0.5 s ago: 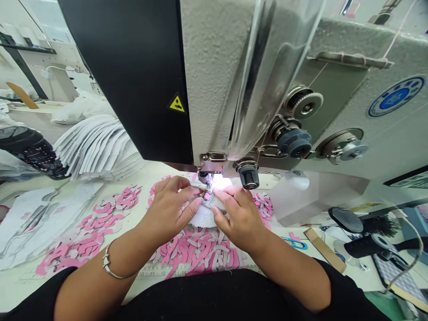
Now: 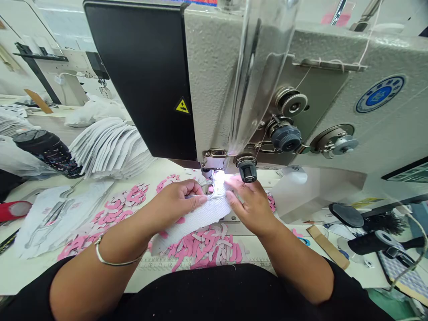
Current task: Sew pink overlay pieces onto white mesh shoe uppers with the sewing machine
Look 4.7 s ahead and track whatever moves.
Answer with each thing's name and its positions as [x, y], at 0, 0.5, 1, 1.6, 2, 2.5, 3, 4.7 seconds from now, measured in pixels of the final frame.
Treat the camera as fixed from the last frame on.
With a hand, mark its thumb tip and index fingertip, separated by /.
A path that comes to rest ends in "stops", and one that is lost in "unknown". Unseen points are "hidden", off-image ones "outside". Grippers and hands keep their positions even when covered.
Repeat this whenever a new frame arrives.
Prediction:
white mesh shoe upper with pink overlays: [204, 212] [209, 215] [209, 216] [209, 214] [208, 214] [209, 224] [210, 216] [196, 198]
small pink overlay piece: hidden [251, 191] [254, 190] [246, 186] [232, 188] [215, 202] [217, 190] [213, 187]
left hand: [208, 197]/[202, 200] [211, 188]/[208, 191] [209, 188]/[206, 190] [210, 190]/[208, 189] [208, 190]/[206, 190] [210, 205]/[211, 200] [208, 193]/[202, 189] [208, 167]/[205, 167]
right hand: [229, 193]/[224, 182] [251, 197]/[252, 194] [254, 192]/[252, 194] [246, 186]/[241, 182] [232, 189]/[233, 188] [220, 200]/[220, 197] [223, 186]/[226, 190] [224, 201]/[216, 189]

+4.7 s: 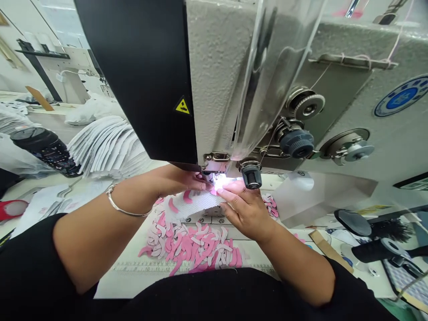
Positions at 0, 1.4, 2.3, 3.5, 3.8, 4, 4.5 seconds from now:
white mesh shoe upper with pink overlays: [195, 202] [207, 201] [207, 200] [211, 198] [220, 190] stops
left hand: [209, 169]/[205, 169] [218, 188]/[214, 185] [216, 188]/[216, 188] [212, 197]/[210, 187] [217, 199]/[218, 191] [214, 198]/[218, 193] [210, 198]/[217, 192]
right hand: [225, 204]/[217, 192] [226, 195]/[217, 189] [226, 197]/[216, 190] [228, 192]/[221, 187] [231, 190]/[230, 179] [230, 193]/[223, 185] [231, 197]/[221, 187]

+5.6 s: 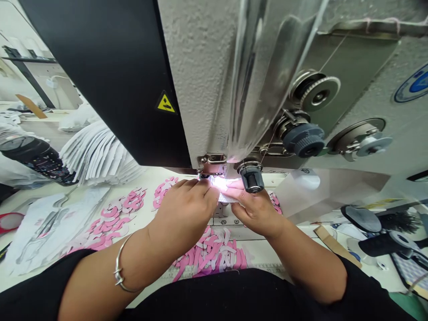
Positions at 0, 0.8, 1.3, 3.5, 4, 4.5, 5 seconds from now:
white mesh shoe upper with pink overlays: [221, 193] [214, 189] [223, 187] [192, 176] stops
white mesh shoe upper with gray print: [48, 223] [48, 223] [48, 223] [48, 223] [57, 222] [139, 224] [240, 227]
left hand: [207, 198]/[209, 204] [214, 205]/[218, 195] [207, 201]/[215, 192] [105, 222]/[113, 218] [67, 214]/[45, 231] unknown
right hand: [236, 199]/[222, 195] [236, 197]/[220, 194] [227, 205]/[217, 196] unknown

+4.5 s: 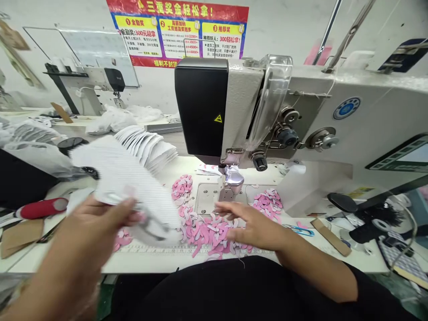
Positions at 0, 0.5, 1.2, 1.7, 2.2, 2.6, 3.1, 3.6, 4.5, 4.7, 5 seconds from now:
white mesh shoe upper with gray print: [167, 207] [248, 209] [260, 195] [255, 187] [255, 187] [256, 188] [250, 184] [240, 187] stops
curved pink overlay piece: hidden hidden hidden [192, 213] [192, 209] [185, 202] [225, 185] [227, 185] stops
right hand: [226, 232]/[216, 207] [269, 197]/[260, 185] [268, 174]/[263, 174] [269, 195]/[268, 196] [268, 196]/[266, 196] [282, 194]/[284, 196] [237, 193]/[232, 186] [234, 193]/[230, 189] [234, 195]/[229, 193] stops

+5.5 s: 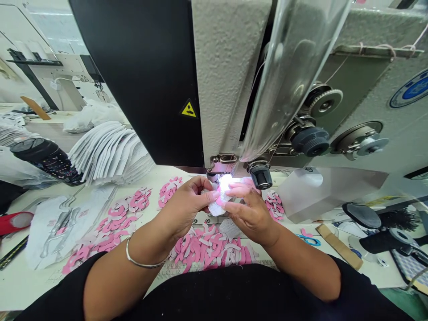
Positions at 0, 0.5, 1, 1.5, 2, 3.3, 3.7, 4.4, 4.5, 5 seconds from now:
white mesh shoe upper with gray print: [231, 194] [229, 200] [227, 200] [228, 200] [228, 196] [240, 206] [227, 212] [227, 196] [228, 195] [238, 200]
curved pink overlay piece: [220, 198] [222, 193] [221, 192] [220, 191] [219, 188] hidden hidden hidden hidden hidden
left hand: [222, 191]/[211, 192] [223, 188]/[214, 187] [223, 191]/[216, 185] [222, 189]/[215, 184] [218, 189]/[213, 184] [209, 212]/[206, 208] [212, 212]/[207, 218] [216, 192]/[214, 194] [216, 193]/[214, 196] [205, 227]/[210, 224]
right hand: [230, 206]/[222, 206] [231, 200]/[224, 203] [232, 200]/[223, 200] [231, 199]/[224, 200] [230, 197]/[222, 194] [231, 201]/[224, 192] [235, 199]/[228, 191] [251, 208]/[234, 199] [255, 205]/[237, 198] [234, 227]/[225, 227]

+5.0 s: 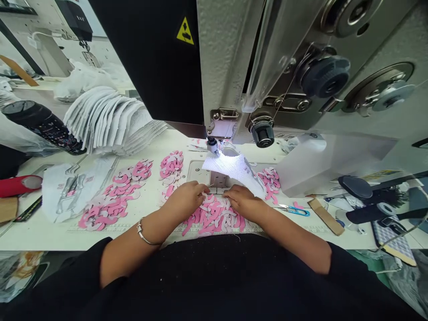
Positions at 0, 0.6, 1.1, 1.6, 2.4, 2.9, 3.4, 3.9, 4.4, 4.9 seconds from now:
white mesh shoe upper with gray print: [234, 170] [234, 170] [234, 170] [234, 170] [225, 167] stops
curved pink overlay piece: hidden [209, 197] [210, 198] [213, 200] [215, 163] [217, 165] [218, 166] stops
left hand: [203, 195]/[208, 194] [202, 194]/[202, 196] [208, 195]/[212, 189] [208, 195]/[212, 193] [216, 155]/[210, 162] [216, 156]/[208, 163] [216, 158]/[210, 161] [217, 159]/[210, 162] [220, 157]/[213, 161] [220, 159]/[218, 159]
right hand: [230, 197]/[222, 197] [218, 199]/[214, 194] [215, 197]/[211, 201] [212, 205]/[217, 211] [232, 177]/[225, 170] [233, 177]/[224, 172] [231, 176]/[219, 170] [233, 176]/[220, 170] [234, 175]/[221, 170] [240, 173]/[225, 172]

